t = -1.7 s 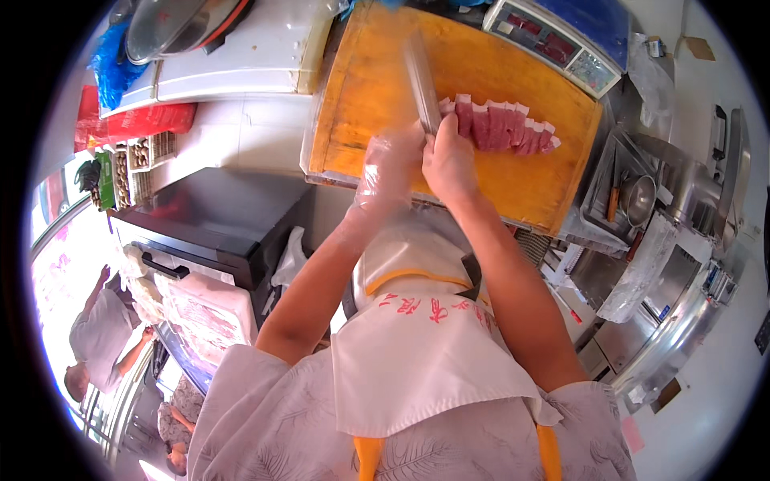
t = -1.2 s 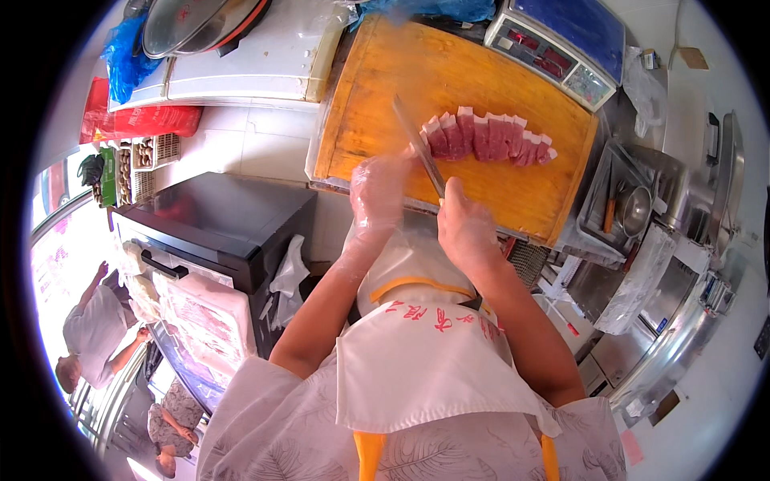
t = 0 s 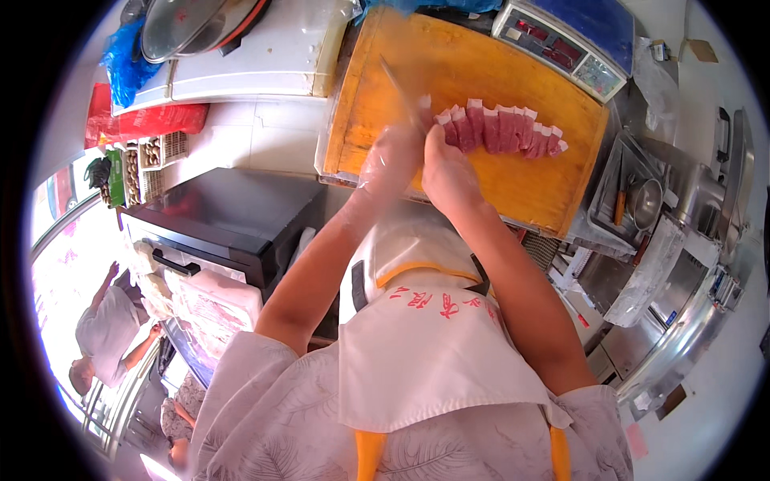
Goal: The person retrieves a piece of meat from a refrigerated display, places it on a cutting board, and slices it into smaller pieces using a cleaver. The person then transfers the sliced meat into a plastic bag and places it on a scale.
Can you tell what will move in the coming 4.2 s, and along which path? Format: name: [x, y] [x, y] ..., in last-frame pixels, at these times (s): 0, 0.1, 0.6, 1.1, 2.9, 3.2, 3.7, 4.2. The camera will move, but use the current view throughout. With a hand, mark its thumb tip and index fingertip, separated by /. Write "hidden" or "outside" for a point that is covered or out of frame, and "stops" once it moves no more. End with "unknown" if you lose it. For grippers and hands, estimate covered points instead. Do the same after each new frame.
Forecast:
steel cleaver: [405, 99] [405, 90] [582, 146] [590, 145] stops
bunch of raw pork pieces: [491, 130] [498, 128] [503, 130] [508, 131] [734, 194] [765, 215] [733, 172] [730, 193]
slim metal utensil: hidden hidden hidden hidden [724, 195] [724, 195] [724, 218] [723, 244]
left hand: [421, 140]/[417, 143] [423, 143]/[420, 146] [439, 144]/[428, 93] [476, 155]/[484, 111] [731, 198]/[741, 168] unknown
right hand: [431, 162]/[438, 127] [432, 153]/[438, 129] [566, 197]/[582, 190] [540, 159]/[562, 135] [766, 218]/[737, 171] unknown

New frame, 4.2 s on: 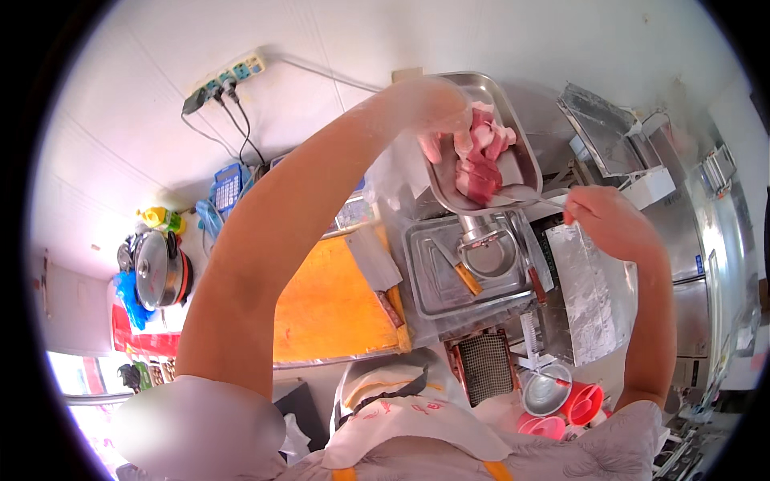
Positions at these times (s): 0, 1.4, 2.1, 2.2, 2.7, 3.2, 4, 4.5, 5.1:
slim metal utensil: [529, 196] [476, 107] hidden hidden hidden hidden hidden hidden hidden
clear plastic bag: hidden hidden hidden hidden hidden hidden [305, 441] [303, 442] [341, 431]
left hand: [460, 148]/[456, 143] [383, 350]/[409, 337] [352, 408]/[357, 402] [360, 419]/[365, 413] [353, 433]/[359, 429] [317, 436]/[314, 440] [312, 449]/[314, 440] [312, 450]/[315, 440] [334, 434]/[340, 427]
right hand: [574, 205]/[579, 219] [407, 350]/[390, 334] [383, 184]/[382, 178] [389, 189]/[393, 187] [405, 156]/[403, 149] [305, 412]/[305, 410] [316, 436]/[314, 435] [306, 439]/[308, 437] [360, 439]/[362, 436]

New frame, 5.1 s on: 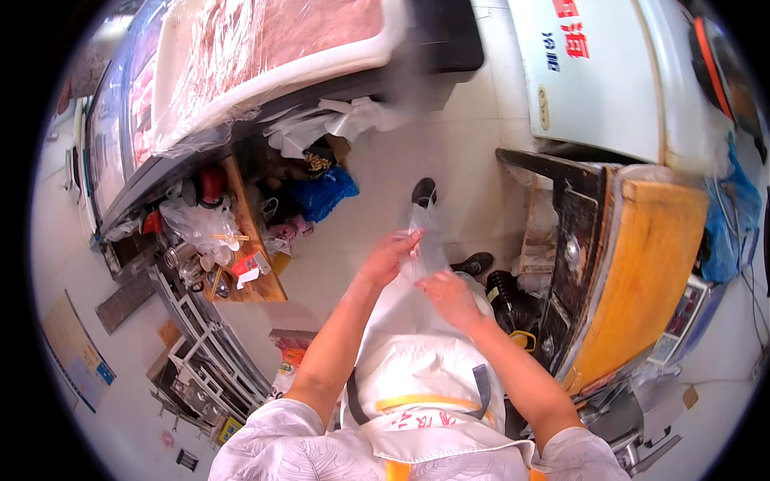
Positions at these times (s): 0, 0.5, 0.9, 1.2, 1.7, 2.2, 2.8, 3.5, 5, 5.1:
clear plastic bag: [423, 247] [467, 364] [547, 421] [582, 431] [605, 424] [602, 425] [602, 440] [610, 433] [580, 423] [566, 424]
left hand: [415, 233]/[425, 236] [478, 362]/[475, 355] [558, 418]/[556, 405] [600, 427]/[603, 416] [635, 413]/[630, 406] [633, 414]/[625, 406] [635, 419]/[636, 412] [601, 441]/[599, 429] [623, 378]/[624, 379] [615, 400]/[616, 399]
right hand: [421, 296]/[422, 293] [510, 367]/[507, 349] [569, 420]/[562, 413] [597, 427]/[590, 420] [624, 420]/[619, 410] [612, 427]/[612, 417] [609, 445]/[611, 439] [593, 443]/[597, 439] [558, 458]/[562, 453] [551, 446]/[558, 439]

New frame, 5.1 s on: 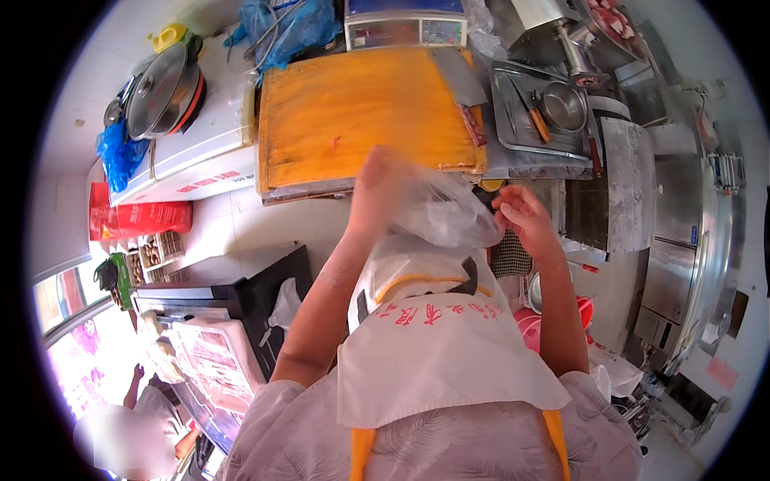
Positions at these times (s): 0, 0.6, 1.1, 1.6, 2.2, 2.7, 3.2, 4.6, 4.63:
clear plastic bag: [443, 209] [472, 168] [471, 210] [548, 175] [545, 131] [586, 97] [586, 100] [600, 93] [598, 93]
left hand: [401, 163]/[401, 161] [415, 157]/[405, 149] [412, 178]/[406, 174] [505, 154]/[500, 146] [482, 102]/[485, 100] [556, 56]/[556, 57] [582, 64]/[580, 59] [590, 68]/[594, 65] [588, 68]/[593, 65]
right hand: [505, 203]/[505, 190] [533, 134]/[537, 129] [527, 200]/[525, 199] [597, 161]/[596, 163] [594, 108]/[596, 115] [611, 75]/[604, 75] [590, 123]/[597, 107] [635, 14]/[633, 5] [627, 9]/outside

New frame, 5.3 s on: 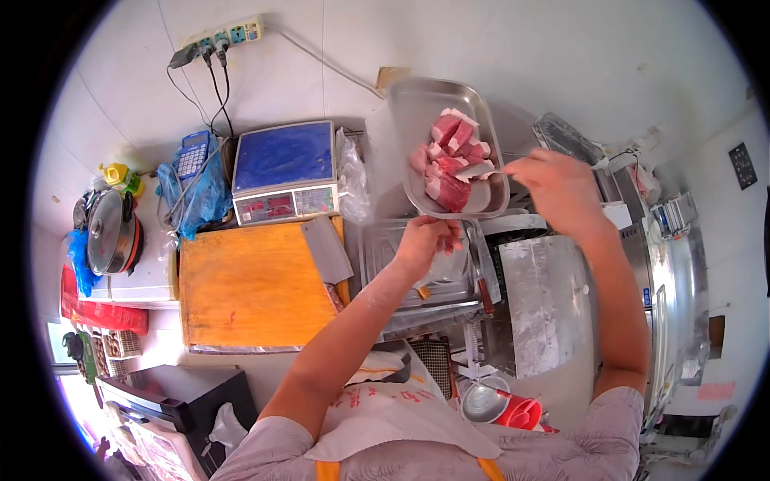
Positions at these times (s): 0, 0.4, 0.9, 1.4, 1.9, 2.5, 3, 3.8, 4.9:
slim metal utensil: [484, 171] [472, 164] [481, 182] [458, 175] [477, 173] [494, 157] [491, 166] [487, 180] [476, 185]
right hand: [528, 178]/[517, 170] [514, 160]/[499, 159] [497, 163]/[494, 161] [489, 162]/[487, 158] [515, 170]/[508, 166] [501, 183]/[492, 179] [500, 175]/[493, 175] [521, 177]/[513, 174] [519, 192]/[505, 186]

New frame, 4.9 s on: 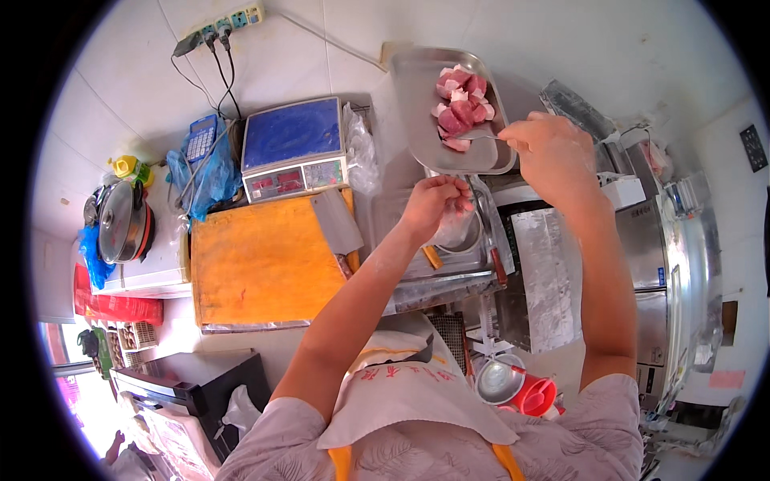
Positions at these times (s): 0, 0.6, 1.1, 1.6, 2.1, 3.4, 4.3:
slim metal utensil: [479, 135] [470, 144] [482, 136] [505, 109] [478, 134] [498, 102] [473, 138]
right hand: [526, 149]/[512, 144] [504, 150]/[494, 143] [517, 153]/[506, 145] [534, 133]/[524, 122] [520, 148]/[509, 136] [523, 121]/[511, 109] [513, 145]/[501, 134]

